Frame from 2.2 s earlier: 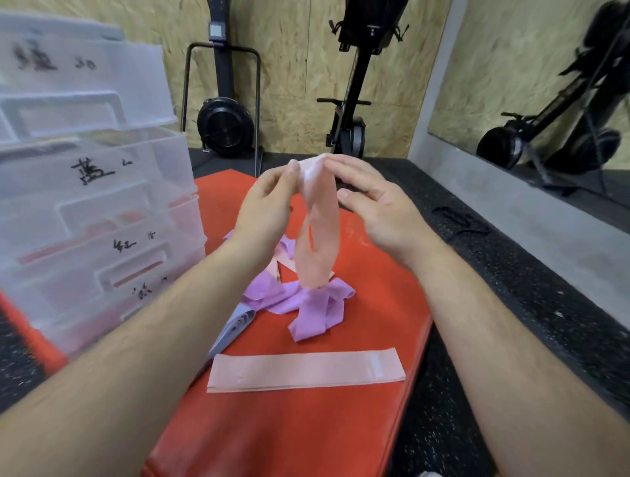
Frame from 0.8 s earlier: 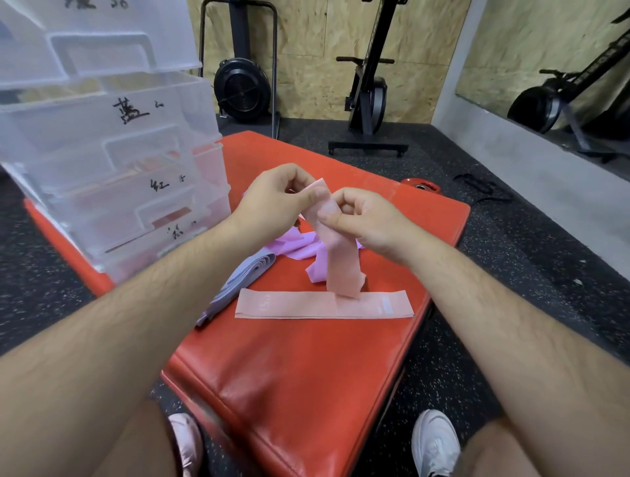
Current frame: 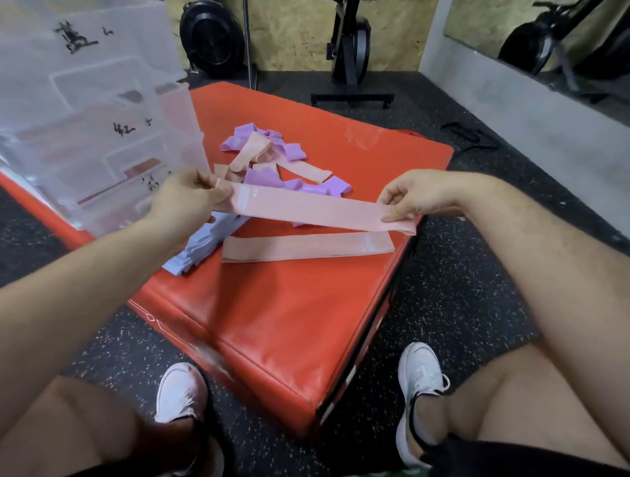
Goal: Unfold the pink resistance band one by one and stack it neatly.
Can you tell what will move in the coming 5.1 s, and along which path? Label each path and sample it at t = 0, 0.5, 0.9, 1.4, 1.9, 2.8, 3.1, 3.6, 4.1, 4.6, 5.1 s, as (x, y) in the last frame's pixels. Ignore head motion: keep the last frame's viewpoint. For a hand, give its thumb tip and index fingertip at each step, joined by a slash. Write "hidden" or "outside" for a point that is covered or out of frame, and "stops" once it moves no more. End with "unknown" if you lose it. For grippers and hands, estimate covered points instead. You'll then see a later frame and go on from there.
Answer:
pink resistance band: (310, 208) (313, 241) (310, 243) stops
pink resistance band: (300, 168) (300, 168) (300, 168) (300, 168) (300, 168) (300, 168) (303, 162) (302, 161) (293, 118) (283, 118) (284, 128)
left hand: (227, 183)/(221, 188) (225, 234)/(234, 232) (226, 244)/(231, 245) (247, 230)/(245, 230) (295, 176)/(292, 170) (300, 173)/(298, 172) (293, 173)/(290, 174) (290, 174)/(290, 176) (306, 113)/(299, 103) (275, 110)/(287, 91) (276, 92)/(282, 88)
right hand: (383, 221)/(378, 217) (384, 235)/(384, 227) (379, 245)/(381, 239) (366, 232)/(371, 228) (326, 177)/(317, 181) (332, 180)/(321, 192) (331, 180)/(330, 193) (332, 179)/(326, 189) (319, 112)/(297, 113) (288, 126)/(281, 107) (280, 125)/(290, 129)

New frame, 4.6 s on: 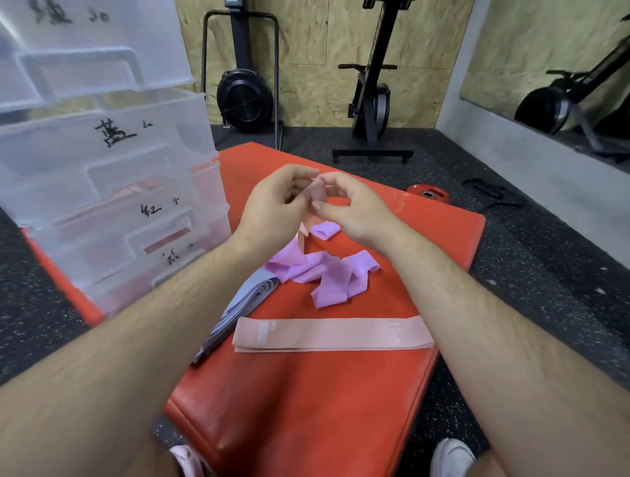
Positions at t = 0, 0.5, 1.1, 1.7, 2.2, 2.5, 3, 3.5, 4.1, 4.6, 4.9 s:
pink resistance band: (312, 202) (314, 215) (339, 223) (341, 259) (333, 319) (337, 333) (336, 332) (330, 332) stops
pink resistance band: (267, 224) (267, 224) (267, 224) (267, 224) (267, 224) (267, 224) (267, 224) (267, 224) (267, 224) (277, 217) (291, 181)
left hand: (305, 194)/(318, 177) (308, 180)/(314, 177) (322, 185)/(325, 162) (279, 239)/(285, 229) (244, 303)/(251, 302) (249, 322)/(251, 316) (243, 324)/(252, 327) (264, 300)/(266, 300) (266, 254)/(260, 241) (259, 226)/(266, 204) (268, 195)/(295, 164)
right hand: (317, 208)/(311, 189) (309, 209)/(319, 212) (317, 206)/(335, 210) (367, 278)/(369, 263) (421, 315)/(417, 295) (418, 329)/(418, 313) (417, 335)/(413, 329) (374, 307)/(377, 303) (299, 260)/(290, 263) (300, 240)/(288, 238) (307, 202)/(306, 166)

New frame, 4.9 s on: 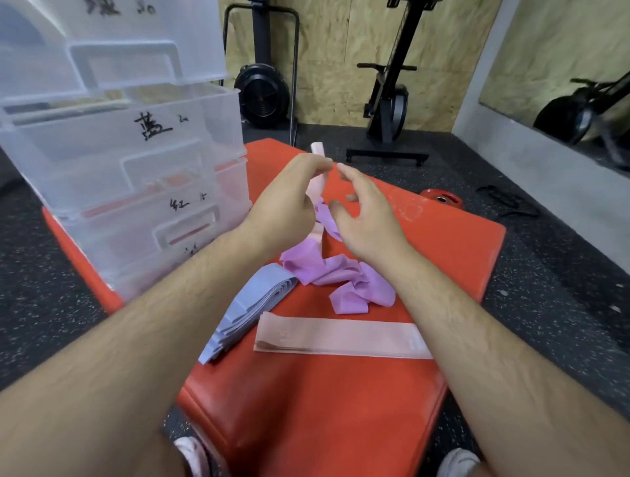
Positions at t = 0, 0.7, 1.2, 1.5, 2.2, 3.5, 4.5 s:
pink resistance band: (316, 182) (367, 234) (359, 253) (356, 255) (342, 262) (346, 263) (356, 336)
left hand: (295, 197)/(324, 166) (359, 186)/(363, 173) (349, 192)/(347, 175) (341, 199)/(345, 190) (326, 214)/(328, 212) (306, 239)/(305, 239) (274, 312)/(285, 300)
right hand: (334, 205)/(334, 169) (392, 190)/(384, 186) (377, 215)/(365, 209) (378, 224)/(360, 205) (353, 222)/(342, 217) (367, 282)/(373, 275) (446, 344)/(436, 325)

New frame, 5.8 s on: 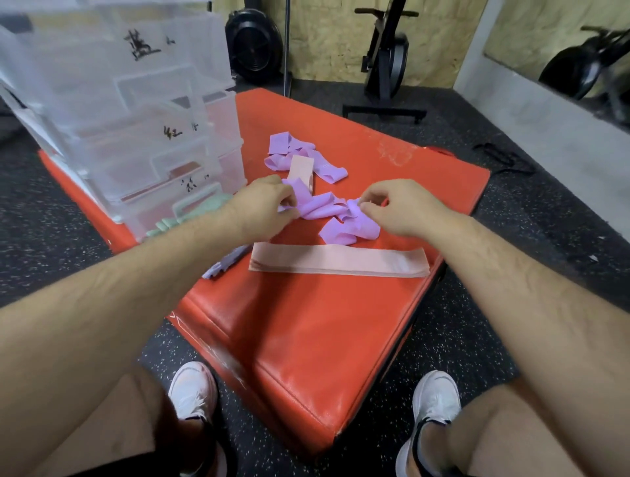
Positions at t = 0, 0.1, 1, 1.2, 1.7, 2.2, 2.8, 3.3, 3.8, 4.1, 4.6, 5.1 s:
pink resistance band: (301, 170) (301, 170) (301, 170) (297, 169) (311, 152) (328, 120) (355, 222) (334, 264) (341, 265) (343, 245) (345, 239) (335, 256)
left hand: (295, 211)/(288, 209) (301, 197)/(298, 194) (290, 179)/(291, 180) (286, 183)/(292, 186) (289, 146)/(298, 137) (312, 124)/(315, 96) (331, 158)/(326, 159) (326, 189)/(315, 198) (325, 210)/(311, 211) (293, 206)/(281, 205) (268, 220)/(258, 219) (262, 242)/(267, 239)
right hand: (366, 204)/(361, 210) (352, 193)/(340, 196) (312, 185)/(302, 189) (307, 185)/(301, 193) (328, 153)/(317, 133) (338, 140)/(334, 90) (342, 155)/(351, 171) (325, 205)/(329, 211) (321, 229)/(335, 230) (344, 260)/(352, 253) (428, 248)/(422, 243) (411, 262)/(411, 252)

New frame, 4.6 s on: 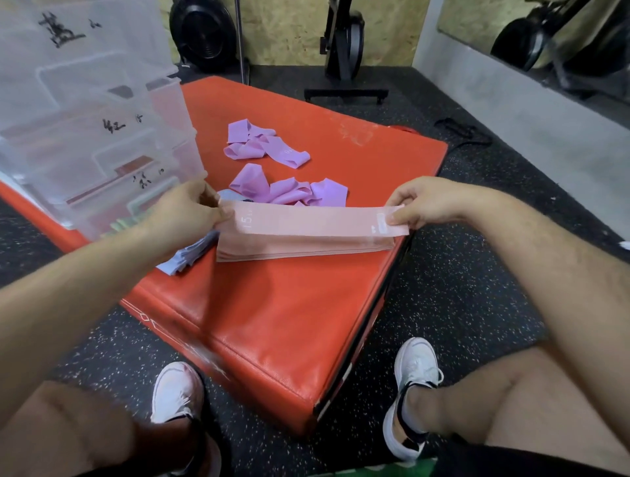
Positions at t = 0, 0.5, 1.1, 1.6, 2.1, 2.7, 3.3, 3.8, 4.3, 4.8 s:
pink resistance band: (311, 220) (303, 240) (308, 241) (317, 240) (330, 243) (343, 246) (320, 244) (303, 235) (298, 239) (284, 245)
pink resistance band: hidden hidden hidden hidden hidden hidden (304, 262) (287, 261) (285, 261) (281, 262)
left hand: (231, 209)/(220, 209) (227, 232)/(232, 229) (224, 235)/(230, 232) (296, 256)/(307, 250) (315, 257)/(317, 246) (330, 259)/(328, 248) (317, 195)/(314, 213) (297, 213)/(292, 215) (277, 220)/(273, 220) (256, 232)/(260, 230)
right hand: (390, 221)/(385, 217) (377, 236)/(376, 226) (377, 234)/(380, 222) (376, 240)/(382, 239) (385, 235)/(389, 229) (398, 220)/(398, 206) (300, 226)/(307, 217) (311, 266)/(306, 225) (324, 260)/(323, 235) (303, 263)/(319, 250)

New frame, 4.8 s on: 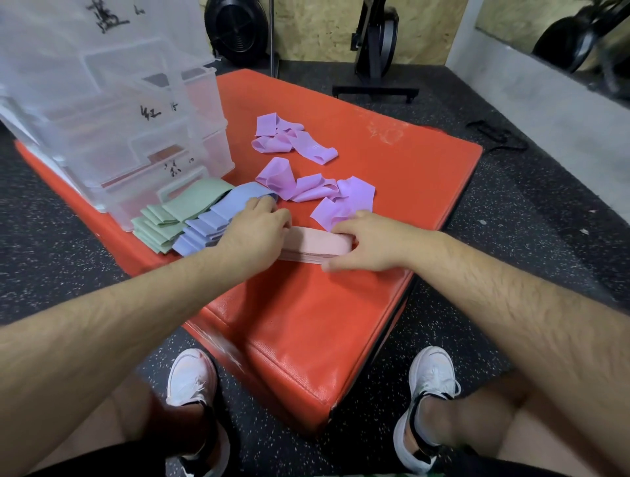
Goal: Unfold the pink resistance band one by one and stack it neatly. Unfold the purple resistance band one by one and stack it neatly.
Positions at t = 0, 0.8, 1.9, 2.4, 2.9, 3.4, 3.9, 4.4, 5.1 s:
pink resistance band: (313, 242) (340, 166) (436, 143) (422, 144) (406, 150) stops
purple resistance band: (345, 202) (345, 202) (345, 202) (345, 201) (344, 201) (345, 148) (326, 167) (332, 176) (335, 180)
left hand: (280, 227)/(283, 225) (332, 195)/(330, 182) (389, 191)/(395, 195) (387, 197)/(389, 196) (333, 214)/(331, 209) (344, 131)/(334, 130) (327, 107)/(336, 97) (331, 147)/(331, 133) (338, 132)/(342, 105)
right hand: (326, 261)/(342, 249) (350, 171)/(359, 144) (405, 191)/(417, 178) (401, 178)/(387, 173) (349, 225)/(343, 208) (362, 106)/(361, 112) (354, 83)/(361, 133) (347, 110)/(355, 128) (343, 141)/(342, 118)

